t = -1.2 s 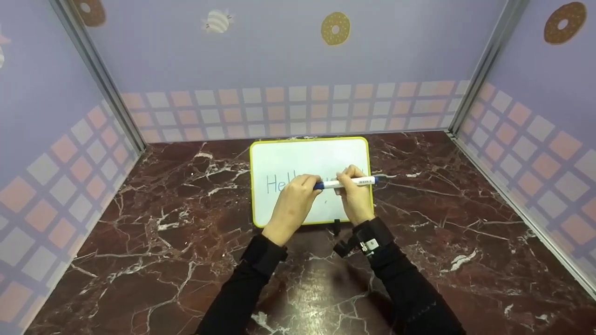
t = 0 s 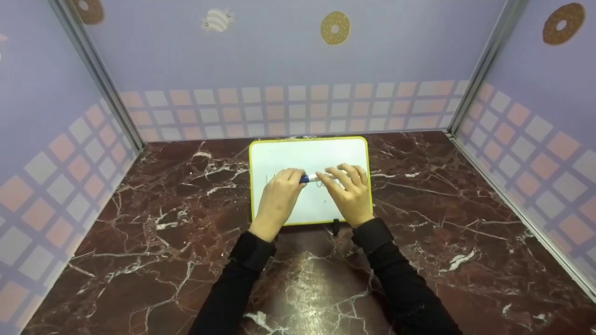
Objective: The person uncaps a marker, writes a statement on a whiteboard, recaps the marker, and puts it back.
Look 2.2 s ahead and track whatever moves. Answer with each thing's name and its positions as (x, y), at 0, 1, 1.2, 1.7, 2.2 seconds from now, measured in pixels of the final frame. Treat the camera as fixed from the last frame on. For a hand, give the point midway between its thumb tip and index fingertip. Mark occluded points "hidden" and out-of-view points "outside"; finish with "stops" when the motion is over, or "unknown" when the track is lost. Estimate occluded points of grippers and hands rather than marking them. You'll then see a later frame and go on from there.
white marker with blue cap: (328, 177) (385, 168) (398, 178) (390, 198) (391, 203)
left hand: (302, 176) (259, 165) (230, 171) (223, 186) (223, 186)
right hand: (318, 173) (381, 165) (394, 175) (389, 195) (389, 195)

